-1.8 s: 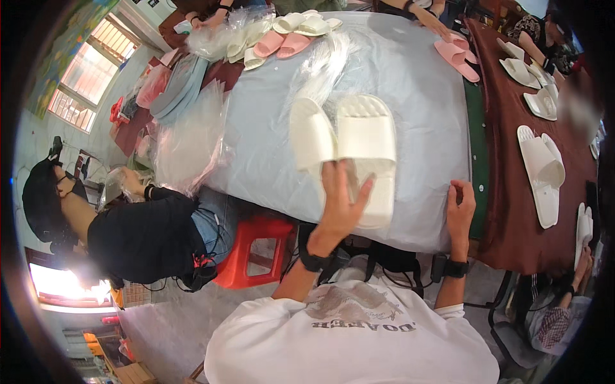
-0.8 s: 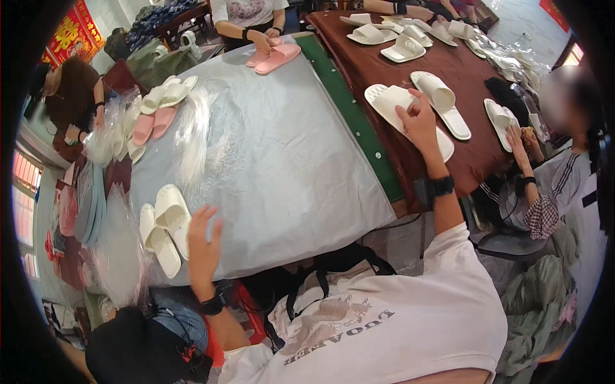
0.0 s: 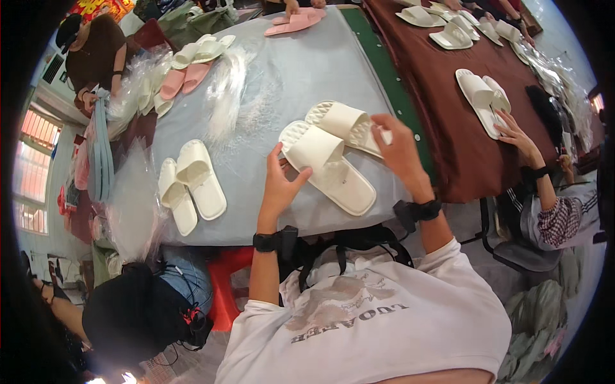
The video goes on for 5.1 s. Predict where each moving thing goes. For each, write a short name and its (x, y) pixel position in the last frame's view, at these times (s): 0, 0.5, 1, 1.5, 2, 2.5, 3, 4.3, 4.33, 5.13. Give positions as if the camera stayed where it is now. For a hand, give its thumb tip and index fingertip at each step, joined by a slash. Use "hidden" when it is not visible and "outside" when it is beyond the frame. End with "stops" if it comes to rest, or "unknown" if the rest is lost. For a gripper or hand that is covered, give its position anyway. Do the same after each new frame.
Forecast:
white slipper: (327, 166) (317, 163) (292, 164) (284, 155) (283, 155) (287, 154) (286, 145) (260, 158) (258, 159) (259, 169)
white slipper: (350, 129) (350, 140) (346, 141) (323, 144) (324, 151) (328, 150) (332, 145) (307, 162) (305, 163) (306, 173)
left hand: (309, 171)/(282, 144) (298, 173)/(272, 142) (286, 166)/(267, 142) (289, 167)/(270, 152) (292, 169)/(281, 166) (292, 173)/(285, 172) (340, 170)/(318, 144) (318, 183)/(298, 168) (315, 183)/(296, 170) (307, 182)/(289, 173)
right hand: (372, 130)/(376, 114) (371, 149)/(375, 140) (365, 132)/(368, 117) (345, 113)/(346, 104) (338, 143)/(338, 124) (340, 129)/(339, 115) (358, 107)/(351, 107) (377, 102)/(370, 104) (378, 102)/(371, 104) (373, 104)/(365, 107)

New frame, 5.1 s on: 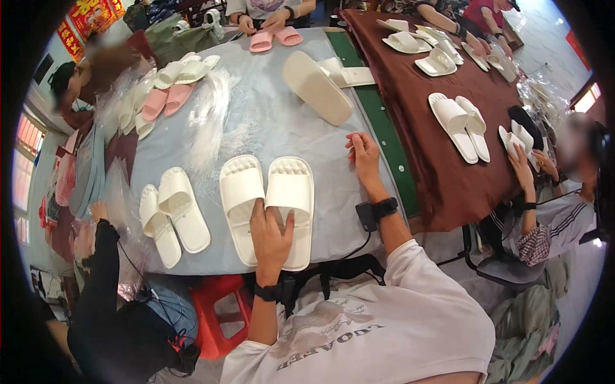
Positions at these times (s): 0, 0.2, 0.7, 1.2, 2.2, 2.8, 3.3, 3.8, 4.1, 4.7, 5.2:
white slipper: (243, 206) (238, 207) (154, 215) (141, 218) (149, 227) stops
white slipper: (290, 209) (284, 208) (199, 208) (176, 210) stops
white slipper: (452, 125) (452, 125) (452, 125) (452, 125) (452, 117) (356, 132) (284, 185) (292, 189) (323, 146) (356, 144) (335, 148)
white slipper: (474, 127) (474, 127) (474, 127) (474, 127) (474, 117) (370, 117) (297, 166) (289, 166) stops
left hand: (290, 216)/(272, 207) (285, 217)/(268, 210) (199, 223)/(176, 217) (173, 215)/(160, 212) (194, 247)/(183, 234) (278, 169)/(277, 153) (297, 170)/(292, 137) (288, 155)/(281, 138) (223, 136)/(231, 132) (246, 135)/(256, 141) (247, 134)/(256, 140)
right hand: (355, 135)/(347, 138) (355, 136)/(347, 139) (349, 137)/(342, 140) (361, 137)/(353, 138) (456, 118)/(459, 116) (380, 143)/(379, 132) (306, 161)/(305, 158) (302, 168)/(290, 150) (315, 138)/(312, 119) (359, 119)/(334, 108) (316, 142)/(311, 122)

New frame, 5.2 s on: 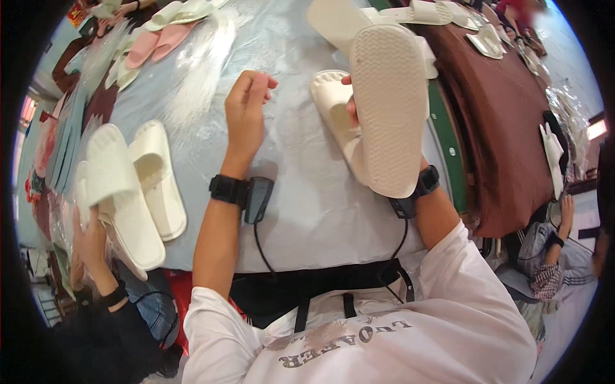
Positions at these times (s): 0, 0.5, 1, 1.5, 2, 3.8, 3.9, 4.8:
white slipper: (389, 110) (301, 154) (304, 162) (334, 142) (327, 152) stops
thin clear plastic tie: hidden hidden hidden hidden hidden (444, 60) (446, 60) (446, 125)
left hand: (261, 74)/(273, 85) (251, 87)/(259, 88) (260, 116)/(272, 99) (271, 120)/(270, 111) (261, 92)/(257, 90) (242, 80)/(250, 53) (249, 77)/(258, 49) (352, 196)/(354, 180)
right hand: (366, 97)/(356, 70) (324, 138)/(317, 105) (325, 143)/(316, 116) (354, 114)/(351, 84) (334, 129)/(342, 94) (442, 81)/(434, 57) (437, 79)/(431, 57) (448, 140)/(434, 129)

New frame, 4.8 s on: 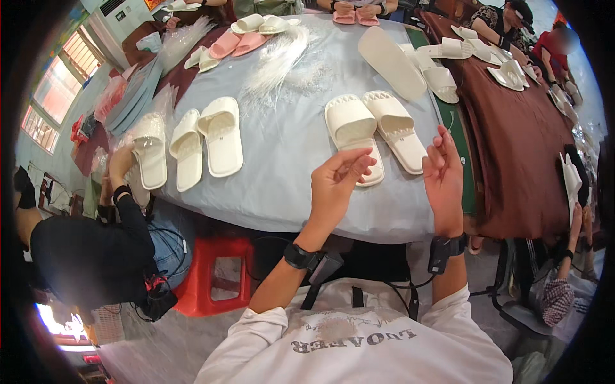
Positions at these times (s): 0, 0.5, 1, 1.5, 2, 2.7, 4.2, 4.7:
white slipper: (396, 131) (396, 131) (396, 131) (396, 131) (396, 131) (396, 131) (392, 123) (381, 128)
thin clear plastic tie: (449, 126) (372, 174) (364, 184) (363, 134) (363, 113) (466, 114) (377, 111) (363, 91)
left hand: (365, 160)/(369, 152) (371, 160)/(372, 157) (344, 77)/(347, 92) (353, 98)/(355, 105) (363, 101)/(364, 103) (360, 99)/(358, 97) (370, 108)/(370, 109) (360, 94)/(363, 91)
right hand: (450, 138)/(439, 129) (383, 185)/(373, 187) (380, 183)/(372, 192) (370, 146)/(367, 157) (362, 133)/(361, 138) (465, 129)/(456, 121) (391, 132)/(394, 136) (367, 94)/(367, 82)

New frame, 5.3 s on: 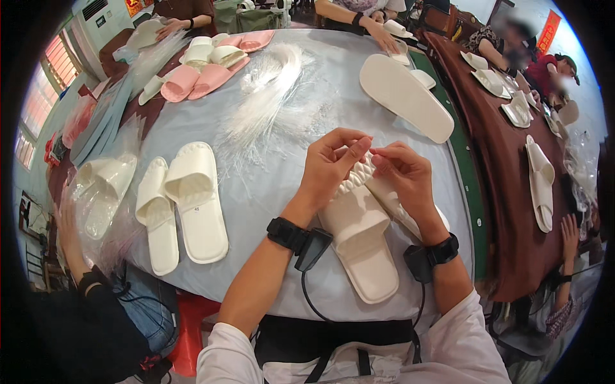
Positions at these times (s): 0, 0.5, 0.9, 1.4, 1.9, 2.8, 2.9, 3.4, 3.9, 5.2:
left hand: (365, 143)/(367, 139) (364, 145)/(368, 145) (365, 147)/(369, 148) (369, 152)/(370, 148) (368, 150)/(368, 147) (365, 148)/(362, 142) (365, 150)/(364, 144) (370, 156)/(371, 150) (373, 154)/(370, 150) (366, 144)/(366, 142)

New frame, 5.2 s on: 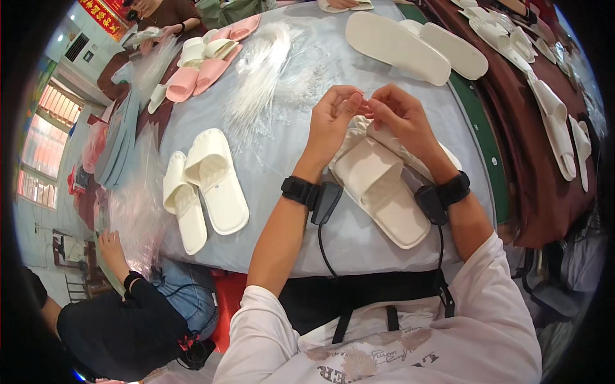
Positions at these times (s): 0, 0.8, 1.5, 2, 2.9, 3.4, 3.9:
white slipper: (378, 187) (378, 187) (378, 187) (378, 187) (378, 187) (378, 187) (377, 169)
white slipper: (408, 151) (408, 151) (408, 151) (408, 151) (408, 151) (408, 151) (422, 135)
left hand: (359, 94)/(362, 93) (363, 97)/(369, 99) (358, 93)/(367, 93) (361, 95)/(370, 95) (358, 93)/(365, 93) (345, 107)/(343, 100) (405, 174)/(396, 147)
right hand: (374, 104)/(371, 106) (371, 107)/(369, 108) (373, 104)/(370, 106) (373, 102)/(369, 105) (370, 102)/(367, 106) (379, 90)/(374, 90) (393, 101)/(393, 89)

